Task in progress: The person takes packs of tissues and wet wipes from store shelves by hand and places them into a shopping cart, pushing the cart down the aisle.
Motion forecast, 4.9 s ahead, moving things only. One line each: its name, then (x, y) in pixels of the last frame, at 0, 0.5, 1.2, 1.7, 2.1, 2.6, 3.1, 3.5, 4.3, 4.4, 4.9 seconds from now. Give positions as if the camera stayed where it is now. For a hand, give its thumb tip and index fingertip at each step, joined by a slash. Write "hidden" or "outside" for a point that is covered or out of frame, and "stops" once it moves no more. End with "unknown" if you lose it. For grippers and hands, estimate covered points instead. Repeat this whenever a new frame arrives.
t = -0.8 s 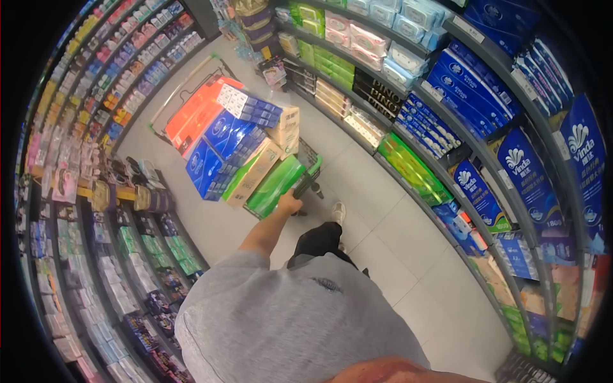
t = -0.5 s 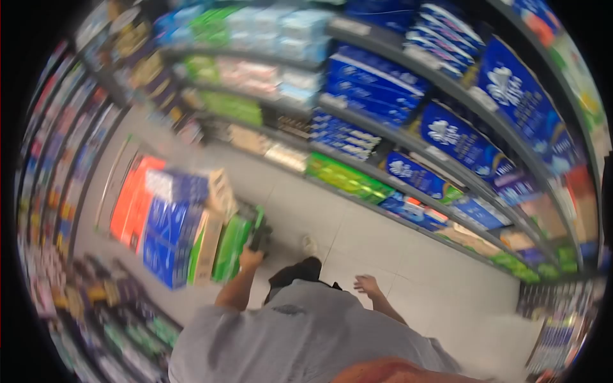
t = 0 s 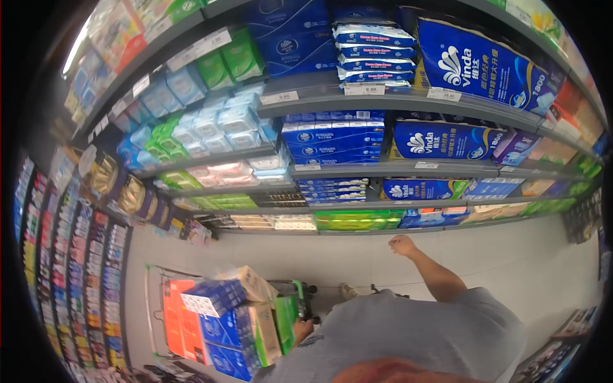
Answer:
blue and white wet wipes pack: (374, 35) (374, 35) (374, 35) (374, 35) (364, 34) (255, 206) (205, 339) (186, 345) (178, 345) stops
left hand: (313, 320)/(305, 320) (319, 310)/(311, 312) (343, 24)/(334, 27) (353, 23)/(344, 25) (343, 30)/(326, 27) (255, 228)/(218, 229) (200, 360)/(196, 355) (177, 353)/(179, 354) (185, 350)/(181, 356) (186, 351)/(181, 355) (185, 354)/(176, 360)
right hand: (389, 242)/(390, 246) (396, 141)/(395, 138) (405, 51)/(416, 34) (397, 50)/(408, 32) (400, 57)/(405, 36) (284, 184)/(275, 168) (203, 335)/(194, 311) (185, 345)/(187, 333) (186, 348)/(185, 338) (187, 352)/(186, 341) (206, 347)/(205, 341)

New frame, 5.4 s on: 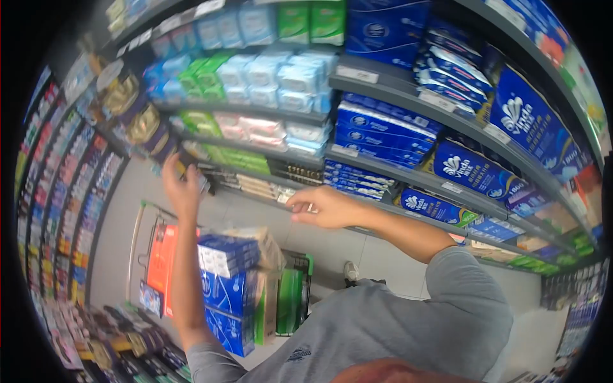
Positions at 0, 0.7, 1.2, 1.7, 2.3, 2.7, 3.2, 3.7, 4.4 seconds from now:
blue and white wet wipes pack: (455, 43) (450, 40) (442, 40) (446, 39) (364, 131) (272, 255) (181, 291) (156, 278) (152, 275)
left hand: (190, 167)/(177, 155) (434, 37)/(420, 26) (438, 32)/(433, 31) (441, 24)/(433, 27) (342, 121)/(340, 116) (241, 262)/(235, 262) (167, 303)/(166, 300) (162, 287)/(151, 289) (161, 286)/(154, 286)
right hand: (296, 220)/(291, 206) (478, 50)/(475, 38) (473, 59)/(468, 52) (478, 61)/(475, 51) (381, 178)/(376, 167) (288, 240)/(273, 225) (172, 293)/(171, 283) (149, 274)/(153, 269) (161, 279)/(157, 270)

